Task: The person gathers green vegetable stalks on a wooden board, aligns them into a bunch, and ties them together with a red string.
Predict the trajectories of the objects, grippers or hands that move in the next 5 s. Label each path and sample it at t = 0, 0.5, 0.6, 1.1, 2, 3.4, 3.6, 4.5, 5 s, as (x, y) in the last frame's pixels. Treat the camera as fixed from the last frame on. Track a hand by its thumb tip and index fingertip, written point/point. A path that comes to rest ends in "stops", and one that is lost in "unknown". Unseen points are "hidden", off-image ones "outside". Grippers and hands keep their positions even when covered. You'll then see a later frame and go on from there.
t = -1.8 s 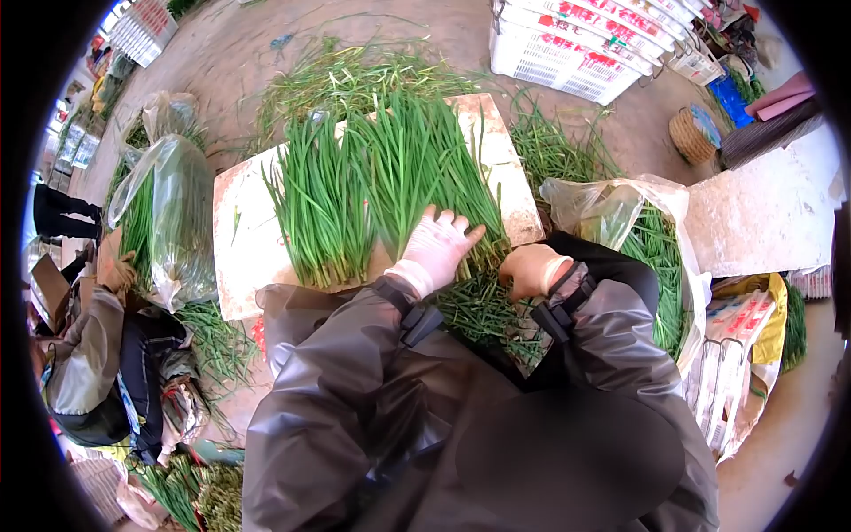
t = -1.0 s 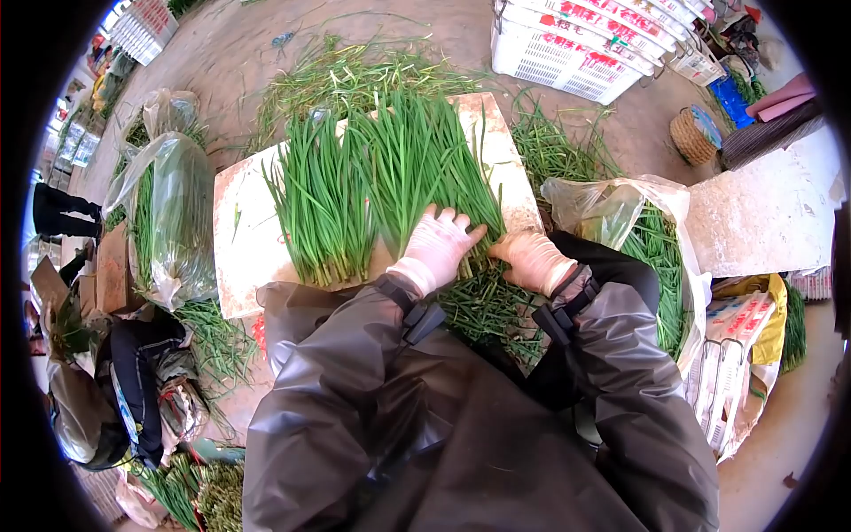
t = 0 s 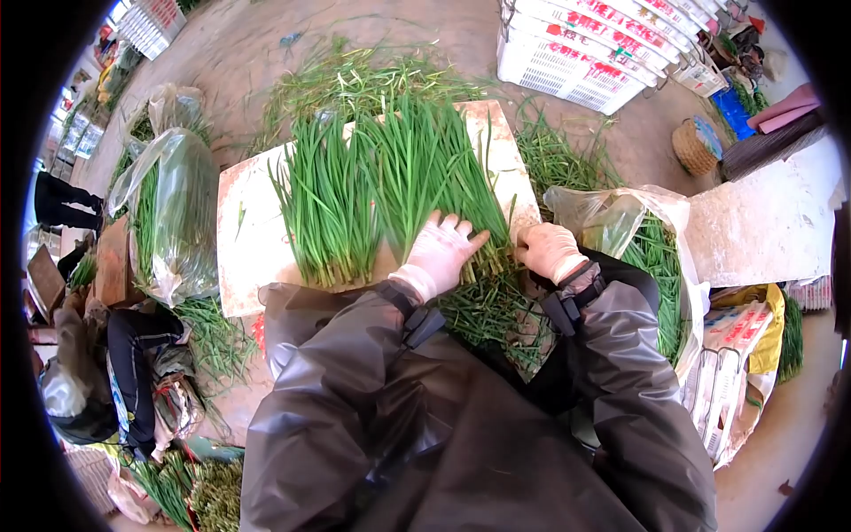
left hand: (454, 261)/(485, 232) (456, 260)/(484, 233) (456, 260)/(484, 233) (458, 259)/(483, 233) (455, 259)/(482, 235) (398, 245)/(388, 235) (407, 256)/(399, 244) (405, 250)/(393, 237) (448, 231)/(441, 221)
right hand: (514, 253)/(523, 246) (502, 266)/(500, 253) (503, 272)/(501, 263) (493, 266)/(490, 252) (515, 317)/(510, 313) (474, 210)/(504, 198) (471, 211)/(503, 201) (470, 209)/(502, 200) (444, 231)/(479, 201)

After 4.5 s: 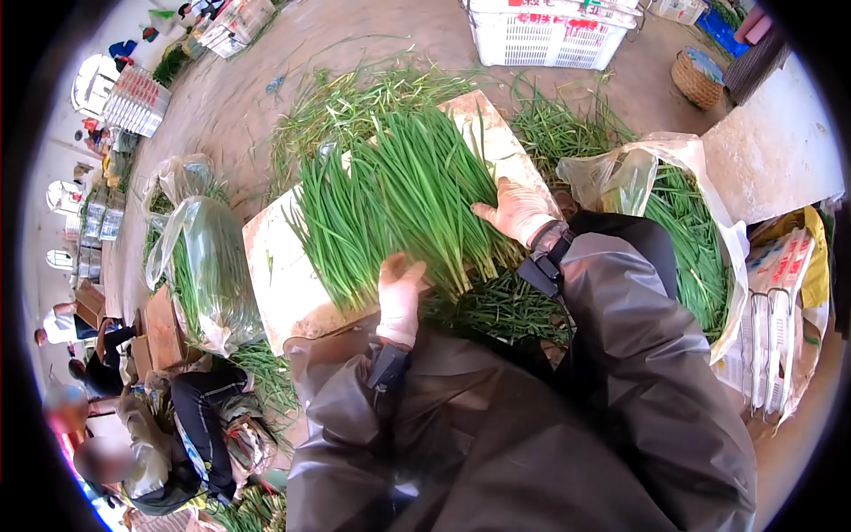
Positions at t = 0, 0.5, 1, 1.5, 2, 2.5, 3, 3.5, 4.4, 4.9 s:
bunch of green stalks: (436, 193) (437, 184) (436, 178) (434, 184) (416, 197) (398, 136) (435, 149) (420, 161) (415, 166) (420, 169)
left hand: (420, 262)/(408, 251) (454, 235)/(449, 226) (464, 237)/(459, 224) (450, 229)/(460, 229) (450, 224)/(453, 209) (464, 206)/(439, 176) (478, 218)/(464, 197) (471, 223)/(453, 198) (471, 220)/(453, 197) (476, 225)/(453, 199)
right hand: (474, 207)/(506, 189) (454, 235)/(483, 196) (476, 241)/(488, 183) (464, 241)/(467, 189) (454, 278)/(461, 210) (441, 240)/(444, 161) (464, 177)/(447, 175) (457, 196)/(444, 176) (449, 224)/(448, 188) (452, 216)/(450, 192)

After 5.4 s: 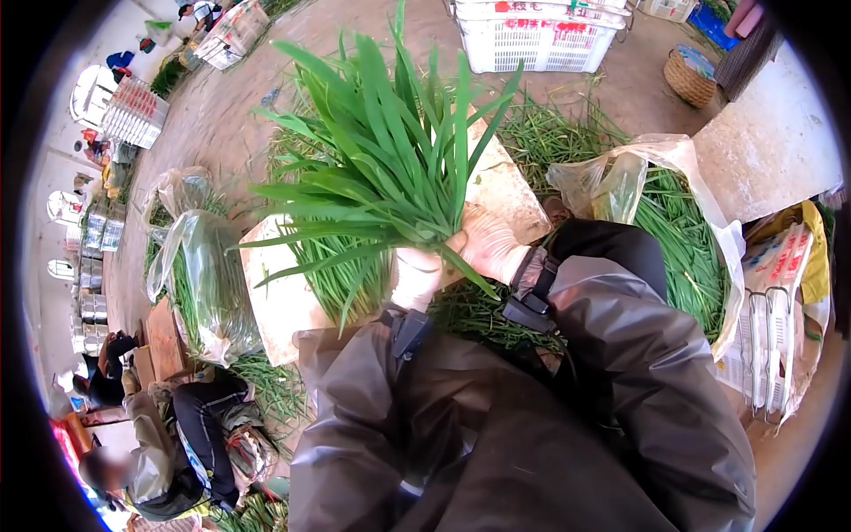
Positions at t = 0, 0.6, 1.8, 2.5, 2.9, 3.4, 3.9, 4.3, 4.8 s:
bunch of green stalks: (406, 184) (413, 172) (411, 165) (415, 174) (411, 172) (411, 180) (412, 174) stops

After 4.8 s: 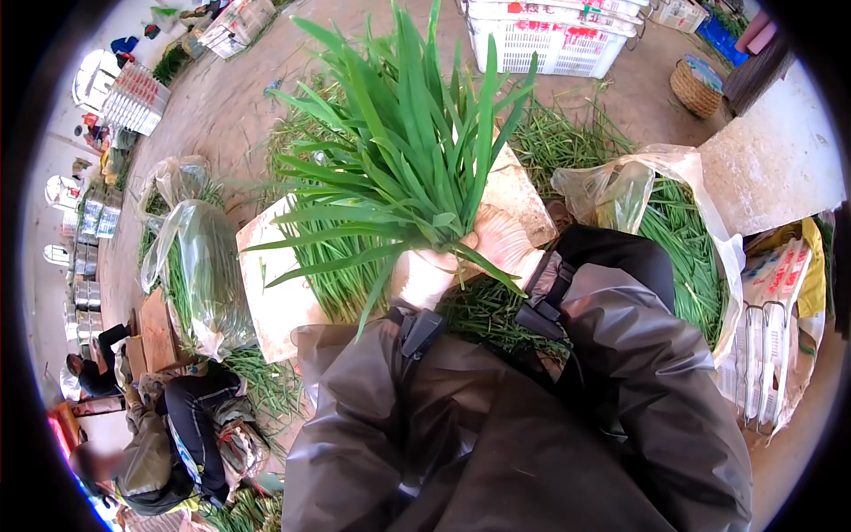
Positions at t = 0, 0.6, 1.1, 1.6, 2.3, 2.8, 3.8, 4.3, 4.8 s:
bunch of green stalks: (423, 173) (435, 154) (435, 197) (423, 206) (426, 221) (429, 222) (421, 246) (408, 259) (396, 252)
left hand: (463, 243)/(453, 225) (463, 234)/(445, 206) (455, 243)/(437, 215) (450, 248)/(429, 221) (450, 247)/(436, 219) (452, 247)/(440, 213) (373, 216)/(355, 197) (355, 231)/(353, 226) (244, 277)/(258, 274)
right hand: (449, 232)/(449, 196) (448, 239)/(433, 207) (431, 288)/(428, 248) (432, 297)/(423, 262) (439, 287)/(428, 260) (449, 285)/(433, 260) (453, 324)/(435, 302) (456, 343)/(425, 309) (444, 333)/(410, 301)

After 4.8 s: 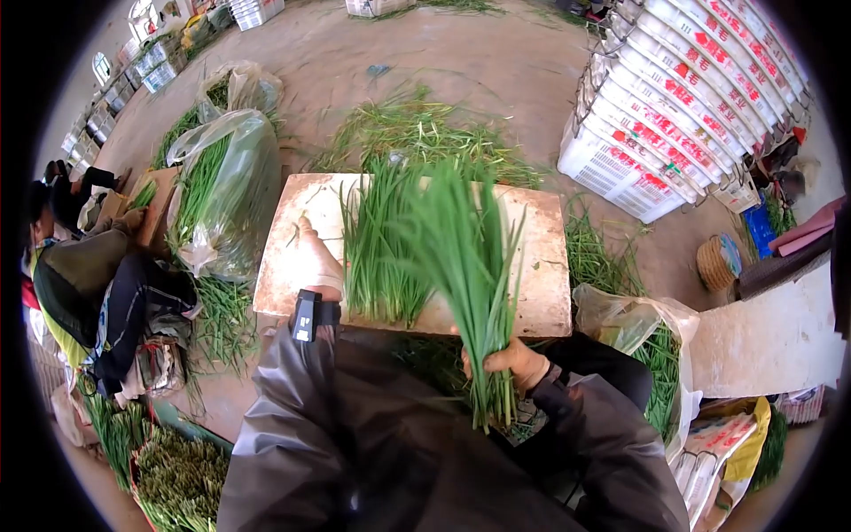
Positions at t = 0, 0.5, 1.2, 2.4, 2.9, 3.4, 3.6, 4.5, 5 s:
bunch of green stalks: (475, 286) (505, 232) (392, 224) (393, 228) (395, 227) (396, 228) (391, 228) (400, 227) (402, 227)
left hand: (299, 220)/(307, 225) (335, 233)/(335, 242) (354, 237)/(357, 241) (413, 264)/(361, 239) stops
right hand: (486, 369)/(457, 331) (497, 261)/(484, 235) (383, 252)/(418, 243) (414, 242)/(415, 247) (434, 241)/(434, 240) (423, 214)/(433, 220) (432, 213)/(436, 218) (501, 215)/(488, 218) (423, 283)/(429, 272)

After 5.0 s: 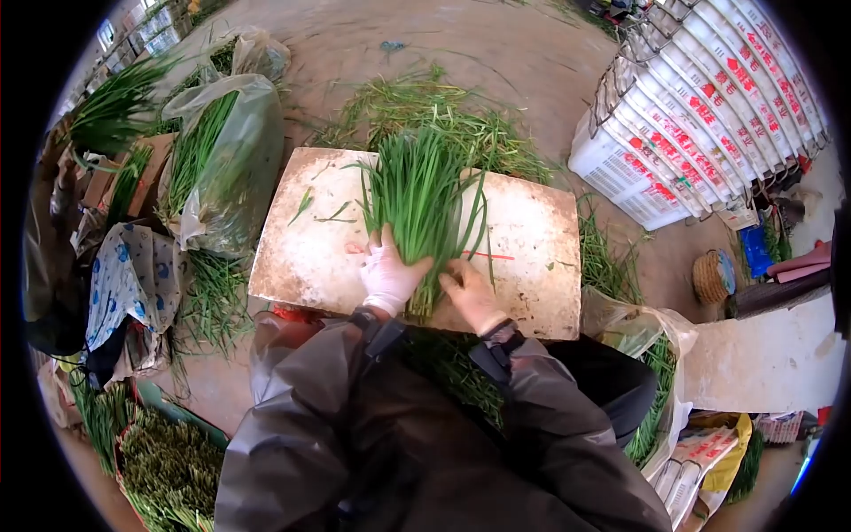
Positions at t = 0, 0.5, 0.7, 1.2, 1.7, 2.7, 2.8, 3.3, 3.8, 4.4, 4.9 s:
bunch of green stalks: (420, 215) (421, 215) (421, 215) (418, 215) (419, 214) (472, 252) (470, 255) (467, 255) (467, 255) (467, 255) (481, 253)
red string: (491, 255) (491, 255) (491, 255) (491, 255) (496, 246) (476, 296) (475, 295) (468, 274) (466, 272) (467, 269) (476, 273)
left hand: (428, 261)/(380, 224) (434, 269)/(383, 222) (430, 268)/(384, 221) (431, 273)/(384, 219) (430, 274)/(391, 220) (476, 308)/(436, 248) (465, 294)/(428, 246) (402, 271)/(393, 260) (408, 276)/(398, 274) (442, 284)/(439, 278) (469, 297)/(467, 289)
right hand: (439, 278)/(444, 265) (460, 268)/(453, 258) (458, 283)/(456, 274) (422, 266)/(416, 254) (472, 259)/(472, 253) (478, 289)/(469, 285) (473, 290)/(468, 286) (469, 289)/(467, 289) (469, 291)/(468, 291) (471, 289)/(474, 287) (475, 293)/(476, 290)

